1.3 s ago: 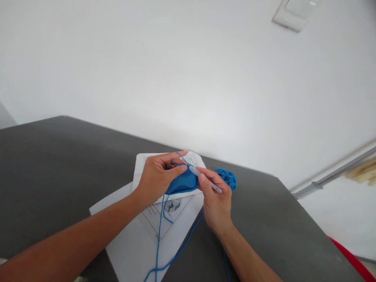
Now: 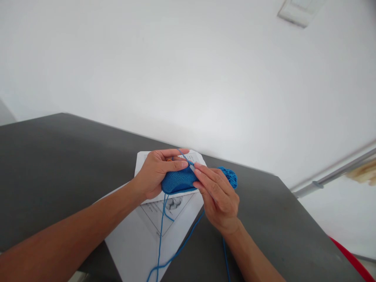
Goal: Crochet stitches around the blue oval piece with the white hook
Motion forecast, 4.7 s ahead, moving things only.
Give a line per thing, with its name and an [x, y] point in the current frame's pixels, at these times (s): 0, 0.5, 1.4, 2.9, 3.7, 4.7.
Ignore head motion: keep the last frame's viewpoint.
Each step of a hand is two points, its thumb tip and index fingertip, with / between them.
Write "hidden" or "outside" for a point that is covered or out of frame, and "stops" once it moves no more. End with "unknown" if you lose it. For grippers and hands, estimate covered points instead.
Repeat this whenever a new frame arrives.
white crochet hook: [194, 172] [195, 171] [197, 173] [207, 184] [202, 180] [203, 181]
left hand: [192, 163]/[189, 151] [192, 162]/[190, 152] [189, 161]/[187, 152] [183, 166]/[183, 167] [189, 166]/[190, 165] [190, 162]/[188, 147]
right hand: [196, 183]/[194, 170] [196, 184]/[195, 172] [203, 185]/[195, 174] [207, 186]/[201, 180] [198, 174]/[194, 169] [200, 184]/[196, 171]

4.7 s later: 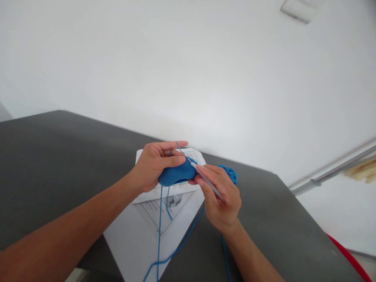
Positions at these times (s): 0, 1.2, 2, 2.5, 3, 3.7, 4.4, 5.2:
blue crocheted oval piece: [178, 173] [172, 179] [170, 183] [167, 185] [171, 185] [178, 181] stops
white crochet hook: [204, 177] [216, 178] [217, 181] [216, 185] [219, 176] [206, 172] [208, 173] [215, 176]
left hand: [191, 159]/[189, 144] [186, 168]/[187, 158] [184, 173]/[184, 169] [181, 178]/[184, 171] [184, 175]/[185, 172] [191, 171]/[190, 164] [190, 168]/[190, 154] [187, 169]/[189, 157]
right hand: [200, 180]/[196, 167] [209, 179]/[205, 171] [210, 182]/[205, 175] [210, 187]/[201, 179] [216, 174]/[210, 171] [206, 169]/[201, 165] [206, 171]/[202, 166] [209, 174]/[206, 169]

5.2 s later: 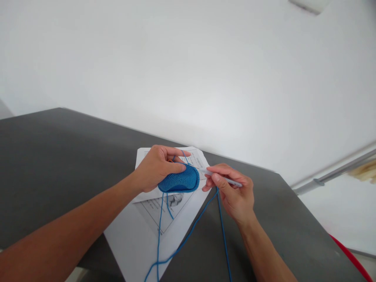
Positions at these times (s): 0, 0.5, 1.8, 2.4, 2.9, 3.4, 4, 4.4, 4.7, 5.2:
blue crocheted oval piece: [180, 180] [180, 179] [185, 179] [182, 177] [181, 175] [179, 174] [177, 174] [175, 174] [177, 175] [182, 175]
white crochet hook: [219, 177] [221, 178] [211, 174] [203, 181] [206, 181] [200, 172] [199, 178] [203, 181] [217, 176] [205, 180]
left hand: [190, 170]/[192, 157] [189, 168]/[190, 155] [198, 166]/[195, 148] [196, 160]/[193, 147] [195, 161]/[193, 147] [192, 160]/[189, 146] [186, 164]/[187, 152] [184, 165]/[182, 166] [186, 166]/[184, 167] [195, 162]/[192, 147]
right hand: [213, 175]/[209, 169] [213, 176]/[209, 171] [210, 170]/[205, 167] [200, 183]/[194, 169] [203, 184]/[199, 170] [205, 184]/[198, 173] [208, 189]/[197, 179] [207, 188]/[199, 181] [214, 171]/[209, 170] [200, 180]/[197, 169]

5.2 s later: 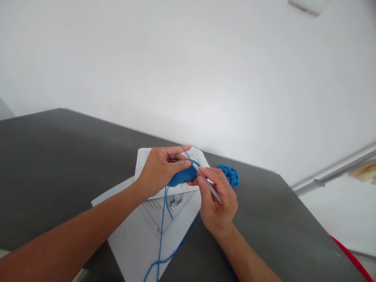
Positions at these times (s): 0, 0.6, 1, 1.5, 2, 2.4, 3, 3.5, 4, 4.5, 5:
blue crocheted oval piece: [183, 175] [181, 176] [179, 176] [176, 179] [175, 181] [171, 184] [169, 188] [168, 192] [170, 194] [170, 189] [171, 186]
white crochet hook: [205, 181] [206, 183] [213, 180] [219, 183] [220, 181] [218, 185] [219, 186] [218, 187] [221, 186] stops
left hand: [195, 163]/[192, 148] [198, 162]/[195, 152] [194, 163]/[193, 154] [191, 168]/[188, 164] [188, 173]/[189, 167] [185, 175]/[187, 170] [182, 182]/[183, 178] [178, 187]/[181, 186] [181, 189]/[184, 187] [185, 182]/[183, 180] [186, 177]/[185, 176]
right hand: [200, 180]/[197, 170] [200, 185]/[198, 172] [208, 182]/[204, 172] [212, 184]/[207, 176] [213, 182]/[209, 175] [210, 184]/[204, 178] [212, 189]/[205, 181] [212, 191]/[206, 185] [214, 187]/[210, 184] [214, 185]/[210, 180] [212, 185]/[207, 180]

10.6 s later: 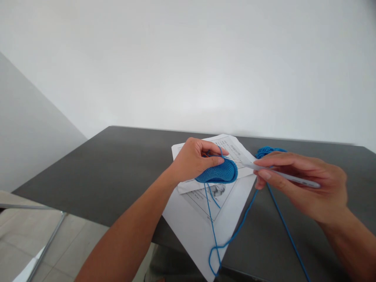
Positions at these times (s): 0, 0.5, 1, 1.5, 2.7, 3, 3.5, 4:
blue crocheted oval piece: [218, 172] [217, 172] [217, 171] [217, 172] [218, 170] [218, 170] [220, 166] [225, 161]
white crochet hook: [278, 174] [276, 173] [277, 173] [274, 173] [273, 171] [271, 170] [273, 167] [274, 166]
left hand: [226, 162]/[228, 157] [225, 161]/[226, 158] [224, 161]/[227, 157] [225, 161]/[226, 158] [226, 157]/[228, 153] [227, 157]/[228, 152] [227, 154]/[227, 151] [230, 148]/[229, 144]
right hand: [258, 174]/[257, 165] [256, 173]/[254, 165] [257, 173]/[254, 165] [257, 173]/[256, 165] [252, 169]/[250, 161] [252, 169]/[249, 162] [256, 166]/[252, 158] [256, 163]/[255, 155]

